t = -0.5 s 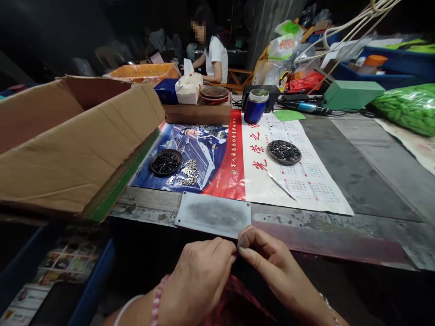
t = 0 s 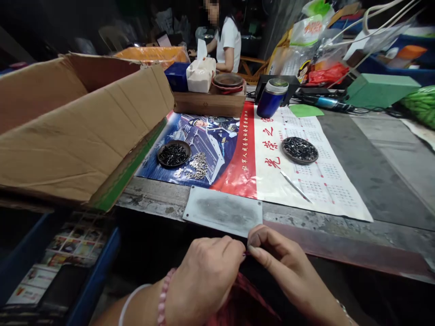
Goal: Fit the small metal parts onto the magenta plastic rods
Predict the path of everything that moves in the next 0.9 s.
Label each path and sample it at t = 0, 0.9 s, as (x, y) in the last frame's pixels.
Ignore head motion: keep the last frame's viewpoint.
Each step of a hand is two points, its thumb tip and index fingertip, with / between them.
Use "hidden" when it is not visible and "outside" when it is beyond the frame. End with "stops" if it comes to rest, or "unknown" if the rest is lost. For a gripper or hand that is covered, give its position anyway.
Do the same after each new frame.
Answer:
left hand: (241, 254)/(244, 262) (234, 248)/(240, 253)
right hand: (250, 242)/(256, 256) (249, 244)/(248, 250)

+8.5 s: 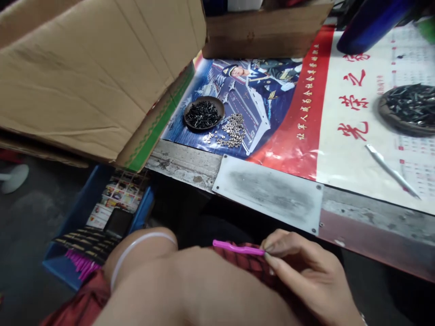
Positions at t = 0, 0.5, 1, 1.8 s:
magenta plastic rod: (239, 249) (235, 247) (254, 249) (293, 251)

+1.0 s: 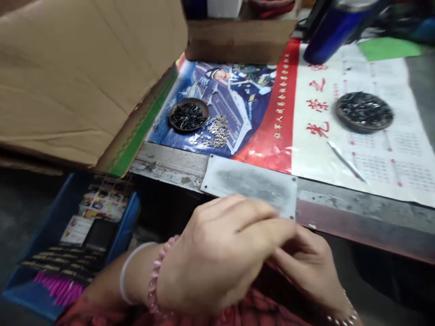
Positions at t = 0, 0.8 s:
magenta plastic rod: (244, 240) (277, 237)
left hand: (268, 235)/(296, 231) (258, 240)/(279, 240)

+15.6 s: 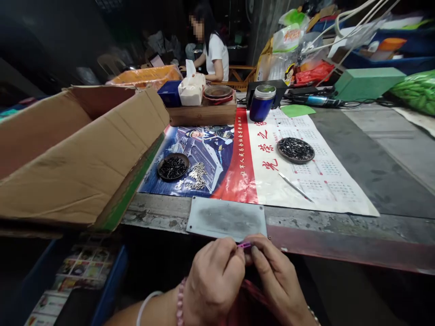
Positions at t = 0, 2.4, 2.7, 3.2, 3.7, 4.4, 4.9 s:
magenta plastic rod: (244, 245) hidden hidden hidden hidden (259, 265) (255, 264)

